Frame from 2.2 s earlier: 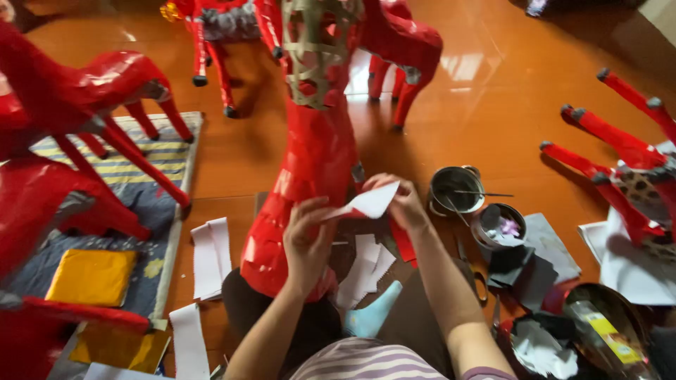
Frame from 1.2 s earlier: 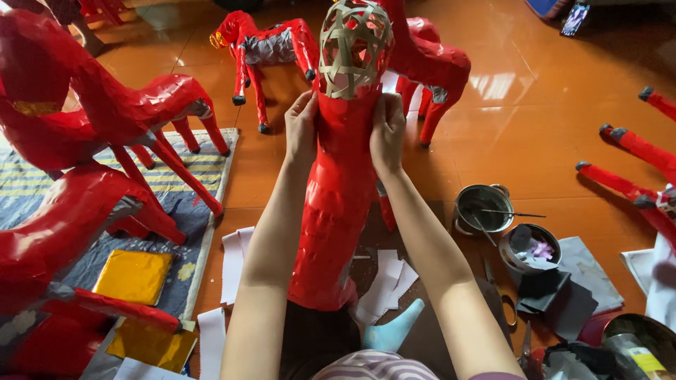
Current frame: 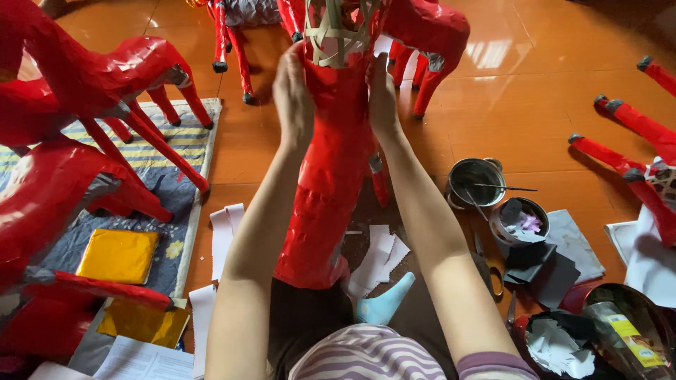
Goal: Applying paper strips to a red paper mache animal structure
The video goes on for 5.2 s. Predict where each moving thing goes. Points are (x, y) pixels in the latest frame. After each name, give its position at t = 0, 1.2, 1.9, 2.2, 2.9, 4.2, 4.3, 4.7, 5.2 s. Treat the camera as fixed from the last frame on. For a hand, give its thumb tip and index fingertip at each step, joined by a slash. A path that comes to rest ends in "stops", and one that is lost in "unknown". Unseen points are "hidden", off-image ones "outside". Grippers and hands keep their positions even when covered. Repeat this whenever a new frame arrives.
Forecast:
red paper strip with white back: (378, 246) (378, 246) (378, 246) (395, 257) (384, 251) (375, 260) stops
thin wooden glue stick: (476, 205) hidden hidden (473, 212) (466, 201) (385, 257) (391, 269) (395, 292) (375, 244)
left hand: (290, 58)/(304, 43) (414, 260)/(412, 238) (380, 278)/(372, 269) (381, 273)/(376, 268) (379, 261)/(377, 259) (387, 285)/(377, 274) (378, 268)/(377, 274) stops
right hand: (386, 54)/(375, 79) (419, 225)/(418, 223) (504, 218)/(490, 205) (473, 226)/(473, 222) (466, 224)/(460, 216) (405, 276)/(397, 268) (411, 289)/(403, 284) (423, 314)/(413, 305) (393, 277)/(386, 260)

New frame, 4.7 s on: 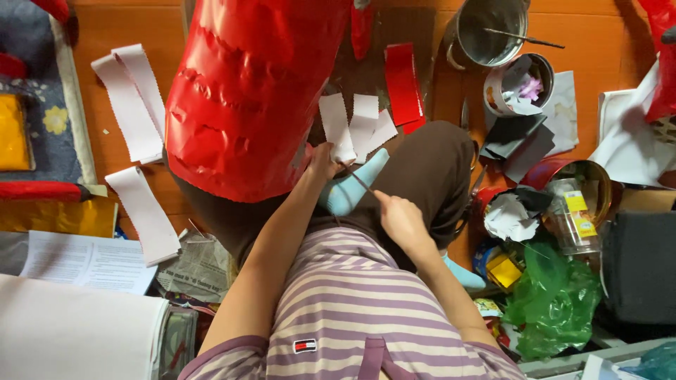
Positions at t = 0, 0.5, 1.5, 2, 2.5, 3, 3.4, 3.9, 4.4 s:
red paper strip with white back: (336, 127) (333, 127) (349, 129) (389, 129) outside outside outside outside outside
thin wooden glue stick: (359, 180) (338, 124) (493, 67) (515, 86) stops
left hand: (335, 138)/(333, 143) (334, 142)/(332, 144) (366, 140)/(368, 137) (404, 154)/(404, 159) (232, 9)/outside unknown
right hand: (388, 203)/(377, 191) (358, 160)/(351, 139) (488, 72)/(482, 68) (388, 145)/(388, 131) outside outside outside outside outside

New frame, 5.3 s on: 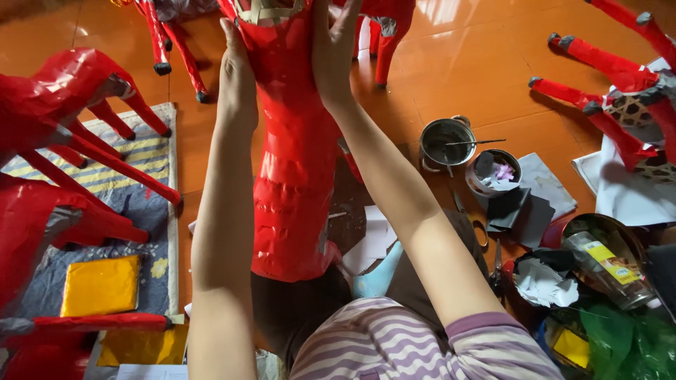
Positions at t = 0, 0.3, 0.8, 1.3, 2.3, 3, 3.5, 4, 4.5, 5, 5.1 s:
red paper strip with white back: (279, 44) (268, 48) (251, 54) (235, 60) (235, 60) (235, 60) hidden hidden hidden hidden hidden
red paper strip with white back: (376, 227) (376, 227) (383, 223) (382, 224) (368, 227) (359, 227) (358, 226) (352, 227) (350, 231) (349, 225) (349, 225)
thin wooden glue stick: (448, 166) (448, 166) (448, 166) (448, 166) (437, 160) (440, 154) (448, 153) (368, 209) (347, 215) (360, 245) (367, 246)
left hand: (223, 20)/(270, 22) (208, 68)/(195, 47) (385, 275)/(386, 266) (371, 239)/(372, 243) (356, 237)/(359, 240) (354, 241)/(354, 241) (361, 241)/(357, 241) (358, 241)/(355, 242) (357, 245)/(353, 248) (353, 238)/(354, 243) (352, 238)/(353, 243)
right hand: outside (365, 41)/(358, 46) (373, 258)/(375, 244) (373, 258)/(373, 252) (440, 186)/(441, 179) (449, 184)/(440, 184) (445, 187)/(440, 185) (392, 232)/(385, 223) (382, 241)/(367, 232) (403, 272)/(390, 266) (406, 270)/(393, 264)

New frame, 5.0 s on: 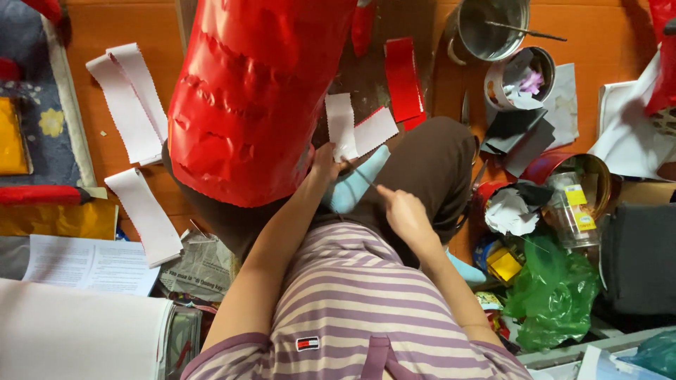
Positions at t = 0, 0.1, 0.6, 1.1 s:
thin wooden glue stick: (360, 174) (370, 177) (341, 116) (366, 140)
left hand: (338, 138)/(337, 142) (338, 139)/(336, 142) (339, 139)/(337, 143) (340, 160)/(343, 146)
right hand: (395, 200)/(381, 187) (398, 198)/(384, 185) (365, 155)/(355, 133) (377, 155)/(369, 140)

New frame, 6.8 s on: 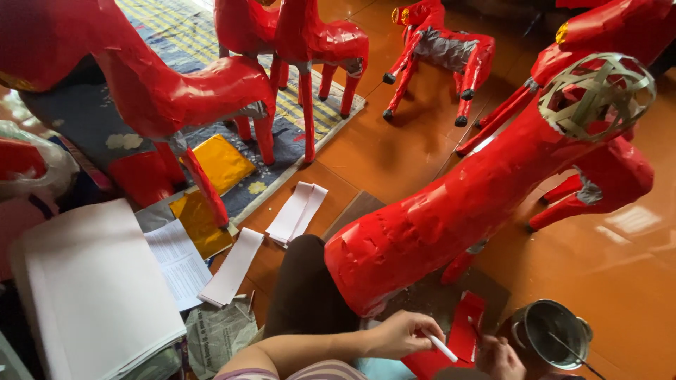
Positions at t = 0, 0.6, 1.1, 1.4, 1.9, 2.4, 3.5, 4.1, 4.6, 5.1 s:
large red paper mache horse with woven bamboo head: (470, 201) (470, 201) (470, 201) (470, 201) (470, 201) (470, 201) (470, 201) (470, 201) (470, 201) (483, 193)
red paper strip with white back: (435, 353) (454, 306) (462, 253) (511, 193) (563, 131) (556, 129) (549, 132) (564, 124) stops
left hand: (432, 344)/(442, 344) (435, 292)/(440, 285) (414, 233)/(422, 226) (445, 164)/(452, 161) (515, 88)/(502, 109) (522, 87)/(503, 103) (508, 113)/(515, 98) (536, 88)/(548, 73) (490, 90)/(507, 95) (313, 263)/(320, 260)
right hand: (502, 338)/(485, 336) (464, 334)/(467, 321) (495, 275)/(504, 266) (560, 214)/(558, 223) (597, 164)/(579, 179) (576, 165)/(563, 180) (563, 158)/(563, 167) (609, 140)/(637, 128) (572, 188)/(587, 173) (477, 239)/(497, 214)

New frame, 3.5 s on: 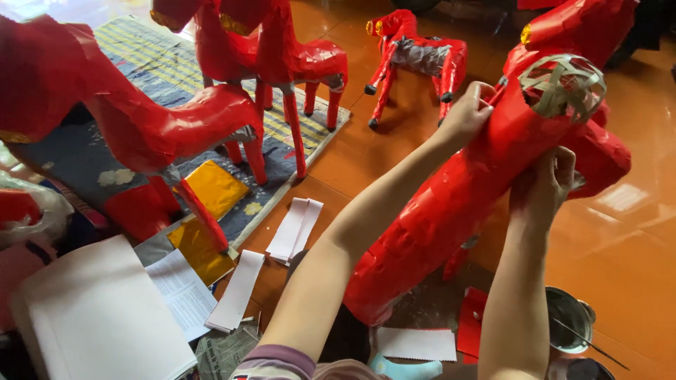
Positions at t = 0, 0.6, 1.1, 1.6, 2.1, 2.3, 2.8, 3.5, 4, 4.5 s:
large red paper mache horse with woven bamboo head: (465, 201) (465, 201) (465, 201) (473, 190) (481, 197) (478, 195) (445, 171) (477, 185) (487, 180) (487, 190)
red paper strip with white back: (528, 125) (541, 118) (541, 121) (541, 121) hidden hidden hidden hidden hidden hidden
left hand: (488, 110)/(493, 95) (510, 86)/(520, 70) (468, 91)/(485, 94) (316, 275)/(322, 272) (383, 328)/(393, 306) (371, 275)/(363, 243) (423, 273)/(420, 252) (409, 271)/(405, 253) (401, 243)/(399, 231) (400, 243)/(404, 227)
right hand: (544, 149)/(546, 157) (585, 128)/(609, 114) (557, 176)/(569, 160) (474, 234)/(489, 207) (479, 258)/(475, 252) (503, 245)/(505, 246) (421, 244)/(442, 238) (457, 265)/(466, 256) (454, 255)/(470, 250) (462, 255)/(474, 253)

